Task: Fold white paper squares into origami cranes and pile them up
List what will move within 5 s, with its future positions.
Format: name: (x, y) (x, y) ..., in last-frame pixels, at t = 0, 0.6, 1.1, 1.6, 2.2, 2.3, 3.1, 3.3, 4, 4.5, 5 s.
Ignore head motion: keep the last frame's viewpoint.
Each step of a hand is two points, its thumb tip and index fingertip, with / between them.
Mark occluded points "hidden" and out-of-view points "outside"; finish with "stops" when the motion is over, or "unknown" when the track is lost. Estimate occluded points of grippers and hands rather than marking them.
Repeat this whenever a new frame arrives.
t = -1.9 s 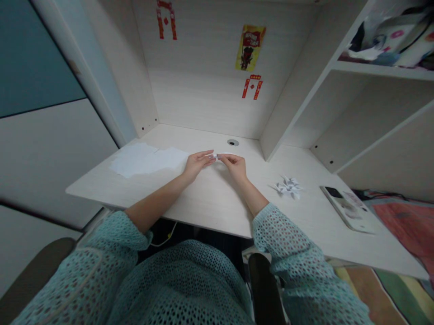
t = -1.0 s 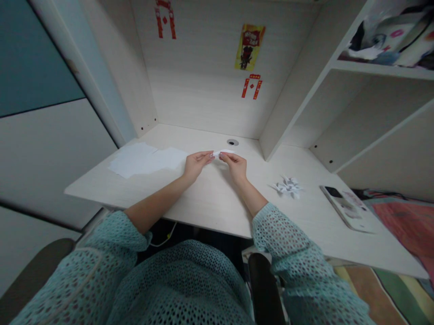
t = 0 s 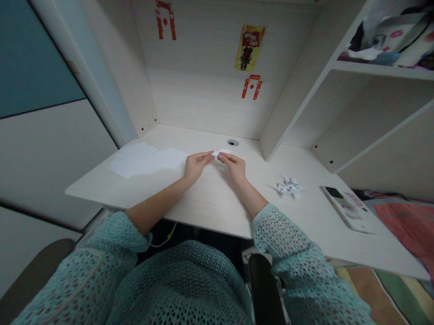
left hand: (214, 156)/(213, 152) (214, 156)/(214, 152) (214, 156)/(213, 150) (217, 160)/(216, 156) (217, 161)/(216, 163) (218, 162)/(215, 164) (219, 164)/(217, 167) (220, 166)/(218, 168) (218, 164)/(218, 168) (216, 160)/(214, 161) (214, 157)/(213, 159)
right hand: (220, 157)/(220, 154) (221, 156)/(222, 154) (222, 156)/(230, 158) (223, 156)/(232, 156) (216, 161)/(223, 153) (217, 161)/(222, 155) (218, 158)/(217, 163) (221, 156)/(221, 162) (222, 156)/(221, 163) (216, 161)/(217, 160) (219, 160)/(215, 156)

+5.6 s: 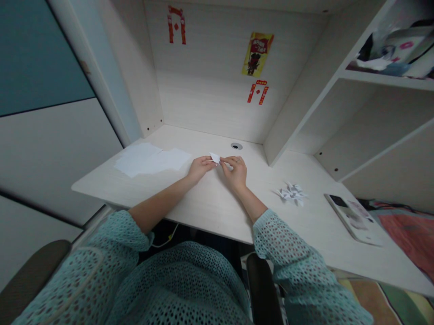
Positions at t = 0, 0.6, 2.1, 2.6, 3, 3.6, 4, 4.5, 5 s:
right hand: (223, 162)/(220, 160) (223, 163)/(221, 160) (222, 162)/(219, 159) (219, 163)/(219, 161) (222, 161)/(219, 160) (220, 163)/(220, 162) (220, 163)/(220, 161) (220, 163)/(217, 159) (215, 166)/(215, 163)

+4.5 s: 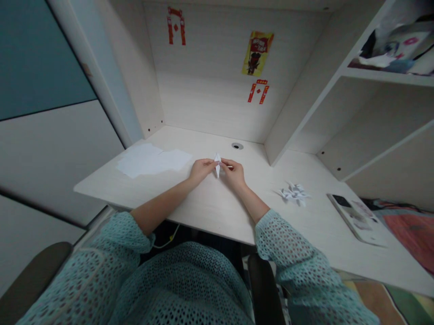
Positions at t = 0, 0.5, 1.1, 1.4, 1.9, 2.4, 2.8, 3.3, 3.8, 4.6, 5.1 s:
left hand: (221, 163)/(219, 166) (217, 160)/(217, 164) (220, 161)/(218, 167) (218, 160)/(214, 166) (216, 157)/(213, 165) (213, 155)/(214, 162) (214, 155)/(213, 161) (215, 157)/(215, 165) (218, 159)/(217, 168) stops
right hand: (221, 163)/(218, 160) (216, 166)/(217, 164) (219, 165)/(217, 168) (216, 166)/(216, 167) (216, 166)/(215, 171) (217, 164)/(214, 170) (217, 165)/(215, 167) (217, 168)/(215, 164) (217, 168)/(215, 166) (221, 161)/(220, 161) (220, 161)/(220, 160)

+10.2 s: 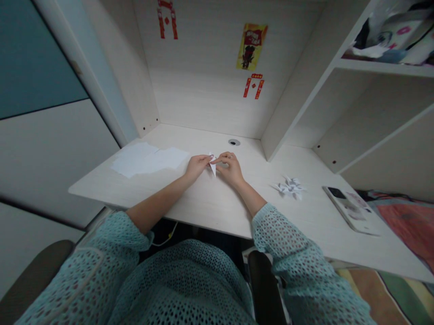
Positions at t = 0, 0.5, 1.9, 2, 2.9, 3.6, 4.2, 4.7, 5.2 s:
left hand: (215, 156)/(215, 161) (215, 158)/(216, 162) (212, 156)/(214, 156) (212, 155)/(214, 156) (211, 155)/(212, 157) (213, 156)/(212, 153) (212, 156)/(212, 154) (211, 156)/(212, 154) (208, 151)/(212, 152)

